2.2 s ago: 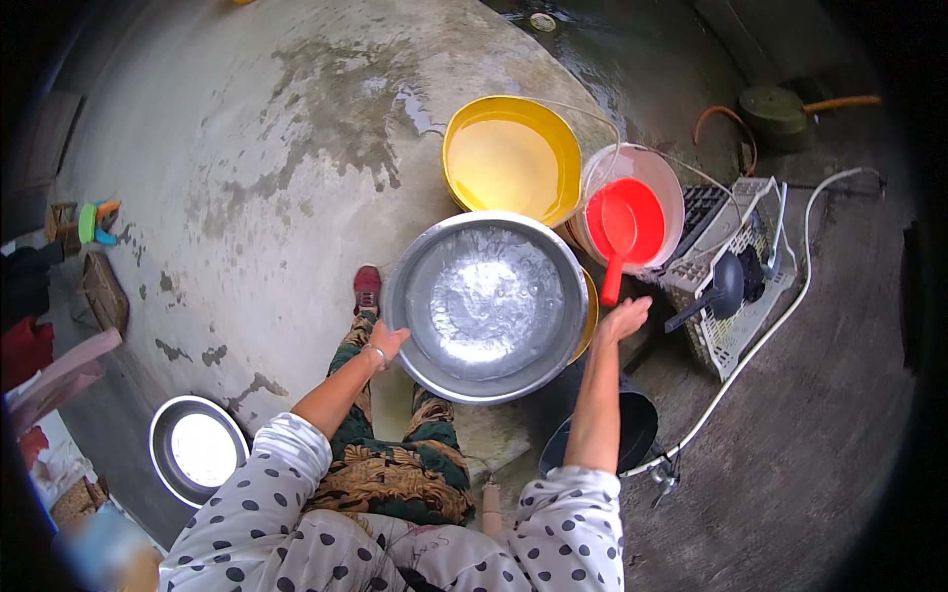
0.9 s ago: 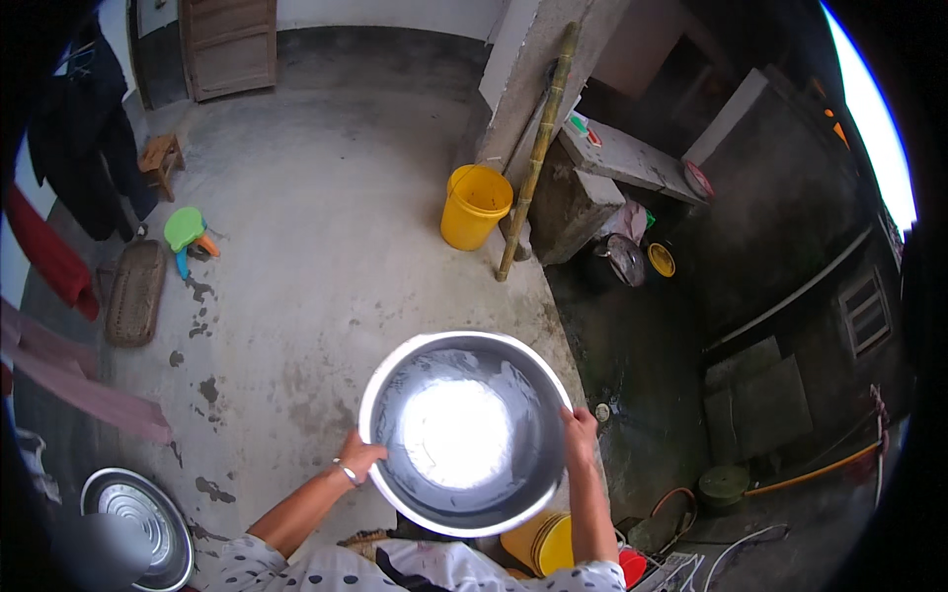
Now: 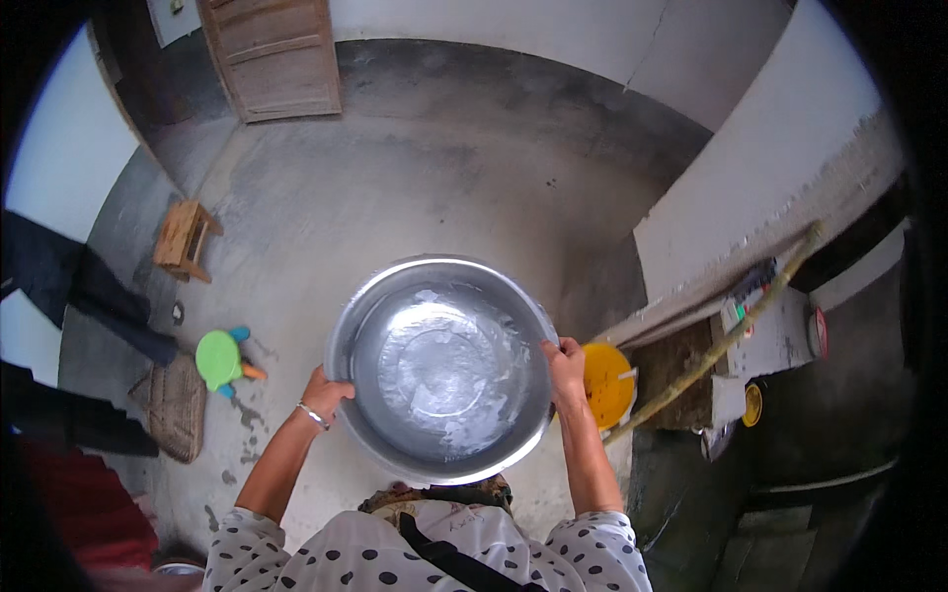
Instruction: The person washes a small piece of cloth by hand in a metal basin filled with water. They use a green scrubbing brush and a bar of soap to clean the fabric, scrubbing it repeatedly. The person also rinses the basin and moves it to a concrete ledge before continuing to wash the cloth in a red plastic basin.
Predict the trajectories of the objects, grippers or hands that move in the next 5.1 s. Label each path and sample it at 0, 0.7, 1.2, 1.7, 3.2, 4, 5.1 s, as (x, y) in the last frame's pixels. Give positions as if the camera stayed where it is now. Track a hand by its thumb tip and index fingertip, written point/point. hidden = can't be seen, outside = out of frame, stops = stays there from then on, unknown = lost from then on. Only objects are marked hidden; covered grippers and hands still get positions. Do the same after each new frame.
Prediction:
stainless steel basin: (441, 370) (544, 125) (597, 130) (606, 125) (570, 155) (576, 213) (577, 213)
left hand: (351, 389)/(358, 369) (457, 149)/(456, 144) (471, 136)/(480, 134) (508, 125)/(519, 130) (543, 134)/(561, 148) (562, 180)/(566, 188) (556, 186)/(564, 197)
right hand: (546, 342)/(546, 345) (591, 177)/(591, 185) (639, 211)/(636, 225) (654, 269)/(647, 286) (616, 389)/(622, 384) (611, 420)/(613, 419) (625, 420)/(621, 421)

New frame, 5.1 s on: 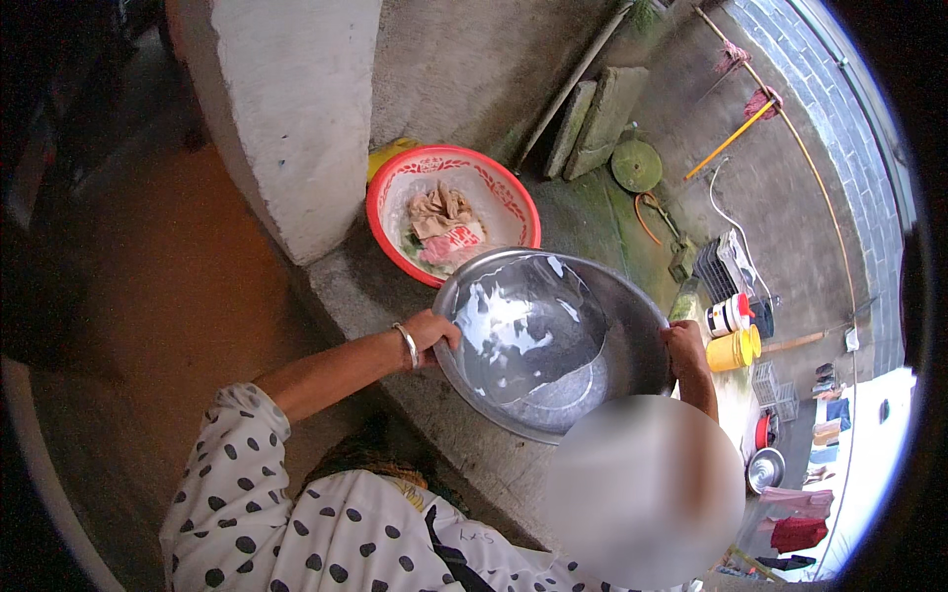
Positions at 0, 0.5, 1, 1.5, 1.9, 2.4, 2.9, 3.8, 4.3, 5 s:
stainless steel basin: (551, 345) (532, 361) (545, 383) (549, 384) (557, 381) (547, 375) (486, 328) (474, 286) stops
red-rimmed floral basin: (453, 215) (453, 215) (453, 215) (453, 215) (444, 209) (487, 184) (575, 226) (622, 462) (617, 484) (609, 479)
small tan cloth: (440, 213) (440, 213) (440, 213) (440, 213) (440, 213) (440, 213) (440, 213) (440, 213) (558, 479) (526, 472)
left hand: (455, 342)/(460, 334) (443, 338)/(448, 331) (469, 347)/(478, 338) (460, 277)/(470, 297) (407, 256)/(409, 252) (419, 219)/(423, 212) (468, 227)/(475, 213) (558, 463)/(558, 456) (552, 500)/(555, 489) (548, 466)/(537, 447)
right hand: (663, 334)/(658, 334) (632, 373)/(627, 375) (619, 420)/(615, 415) (615, 435)/(622, 433) (544, 460)/(544, 455) (531, 459)/(537, 457) (492, 383)/(493, 384) (617, 523)/(609, 521) (641, 481)/(643, 478) (576, 474)/(573, 469)

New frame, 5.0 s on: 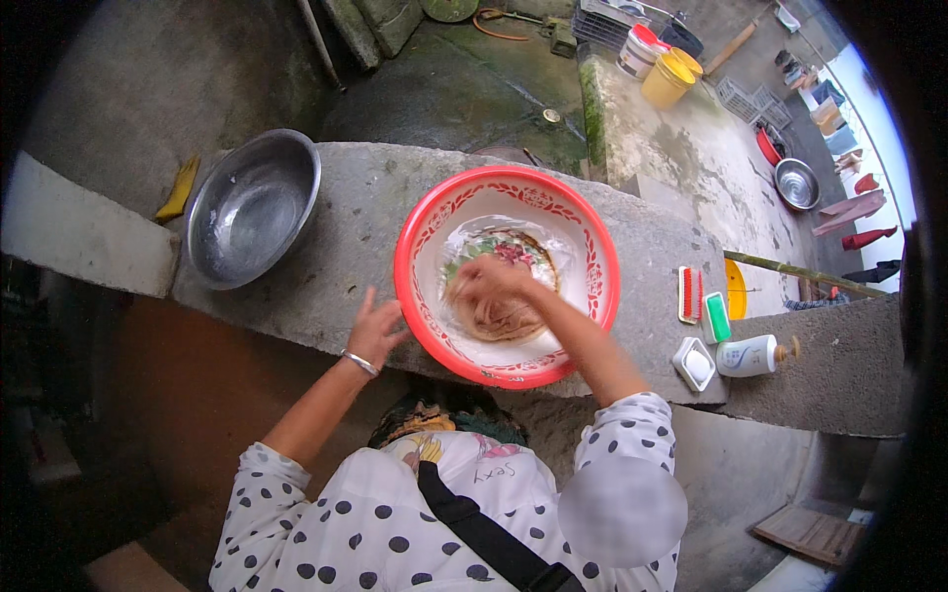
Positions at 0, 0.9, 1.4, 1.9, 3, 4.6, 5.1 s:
small tan cloth: (495, 309) (480, 280) (488, 267) (452, 265) (446, 277) (458, 294) (477, 287)
green soap bar: (717, 317) (717, 317) (717, 317) (717, 317) (717, 306) (725, 313) (545, 241)
left hand: (393, 303)/(389, 290) (429, 288)/(424, 254) (450, 268)/(448, 261) (467, 236)/(491, 243) (504, 261)/(510, 255) (509, 263)/(542, 258) (507, 247)/(540, 246)
right hand: (467, 291)/(463, 287) (478, 248)/(479, 240) (513, 257)/(519, 243) (465, 259)/(472, 258) (704, 303)/(720, 291) (717, 319)/(731, 303) (534, 270)/(535, 228)

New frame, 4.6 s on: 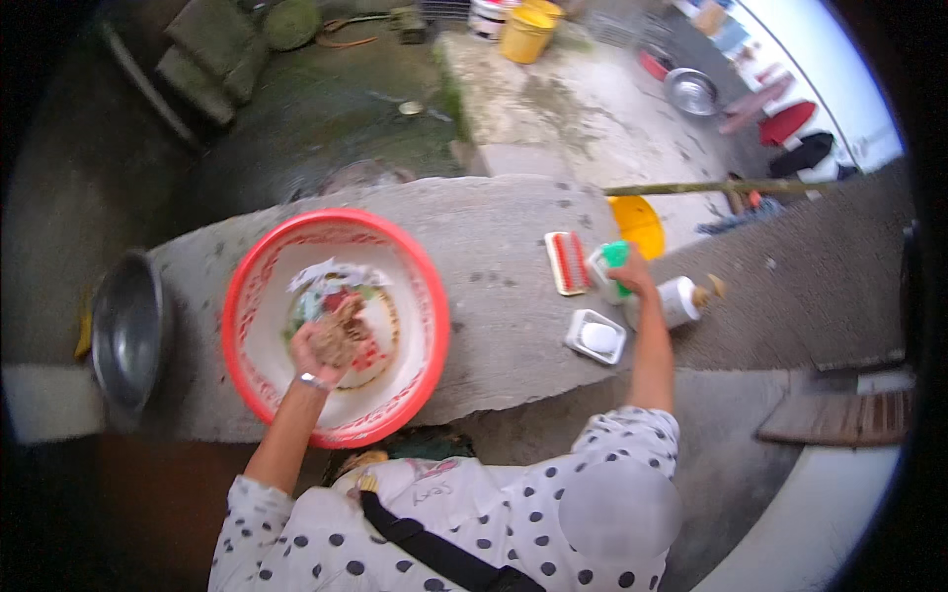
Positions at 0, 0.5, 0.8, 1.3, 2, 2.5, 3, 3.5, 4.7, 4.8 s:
small tan cloth: (339, 334) (328, 336) (308, 330) (313, 320) (300, 323) (290, 326) hidden hidden hidden (300, 340)
green soap bar: (616, 263) (323, 296) (295, 289) (343, 315) (277, 308) (309, 315) (270, 305) (276, 323) (283, 313) (287, 305)
left hand: (316, 322)/(355, 298) (308, 307)/(337, 294) (282, 310)/(305, 294) (293, 300)/(309, 284) (276, 300)/(308, 284) (252, 295)/(284, 288) (279, 313)/(299, 290) (275, 317)/(293, 294) (277, 309)/(300, 291) (282, 309)/(302, 290)
right hand: (610, 271)/(624, 246) (338, 322)/(322, 279) (302, 305)/(296, 276) (328, 266)/(329, 261) (281, 321)/(285, 287) (289, 305)/(306, 267) (270, 320)/(265, 277) (277, 337)/(263, 299) (278, 329)/(282, 283) (280, 318)/(292, 271)

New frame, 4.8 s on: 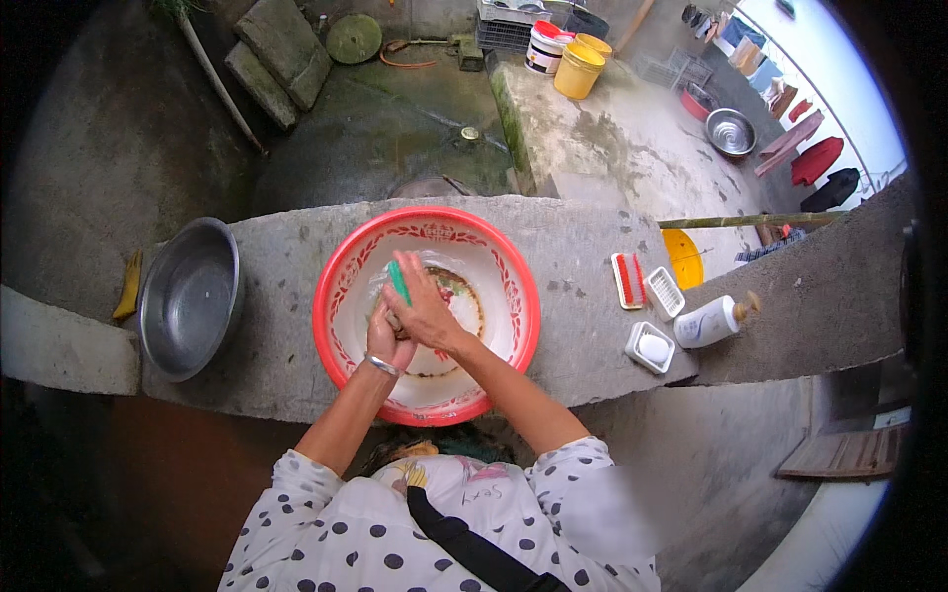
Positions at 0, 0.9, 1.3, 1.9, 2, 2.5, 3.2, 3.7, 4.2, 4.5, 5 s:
small tan cloth: (397, 321) (375, 286) (385, 303) (394, 308) (392, 309) (400, 316) (407, 294) (411, 278) (417, 278) (420, 279) (425, 279)
green soap bar: (398, 283) (561, 266) (661, 287) stops
left hand: (385, 289)/(405, 275) (358, 264)/(373, 249) (368, 281)/(379, 269) (378, 286)/(392, 275) (378, 288)/(392, 278) (376, 288)/(400, 271) (397, 281)/(415, 270) (413, 274)/(390, 254) (370, 270)/(360, 252) (381, 267)/(372, 253) (417, 273)/(408, 258)
right hand: (388, 293)/(402, 254) (568, 285)/(566, 239) (657, 281)/(659, 279) (665, 302)/(665, 308) (659, 287)/(661, 289) (395, 312)/(389, 292) (406, 278)/(408, 259) (407, 255)/(405, 232) (373, 292)/(359, 273) (379, 292)/(367, 274) (409, 267)/(404, 243)

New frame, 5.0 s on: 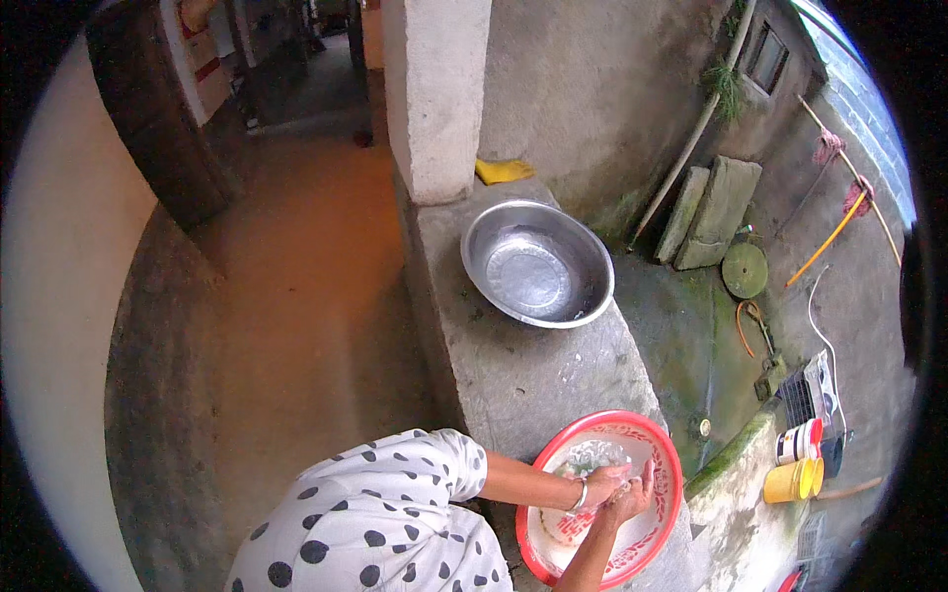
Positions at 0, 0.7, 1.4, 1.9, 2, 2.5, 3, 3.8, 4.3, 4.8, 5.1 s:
left hand: (626, 478)/(632, 464) (612, 454)/(622, 454) (624, 462)/(634, 467) (624, 471)/(634, 473) (624, 482)/(632, 483) (621, 463)/(628, 468) (614, 473)/(623, 483) (634, 477)/(643, 474) (635, 446)/(635, 452) (639, 465)/(635, 473) (645, 475)/(637, 481)
right hand: (636, 476)/(650, 461) (599, 479)/(615, 460) (626, 476)/(636, 463) (621, 480)/(636, 464) (634, 478)/(647, 464) (613, 478)/(631, 467) (630, 485)/(638, 469) (637, 469)/(646, 456) (627, 452)/(637, 441) (639, 468)/(648, 460) (634, 472)/(635, 474)

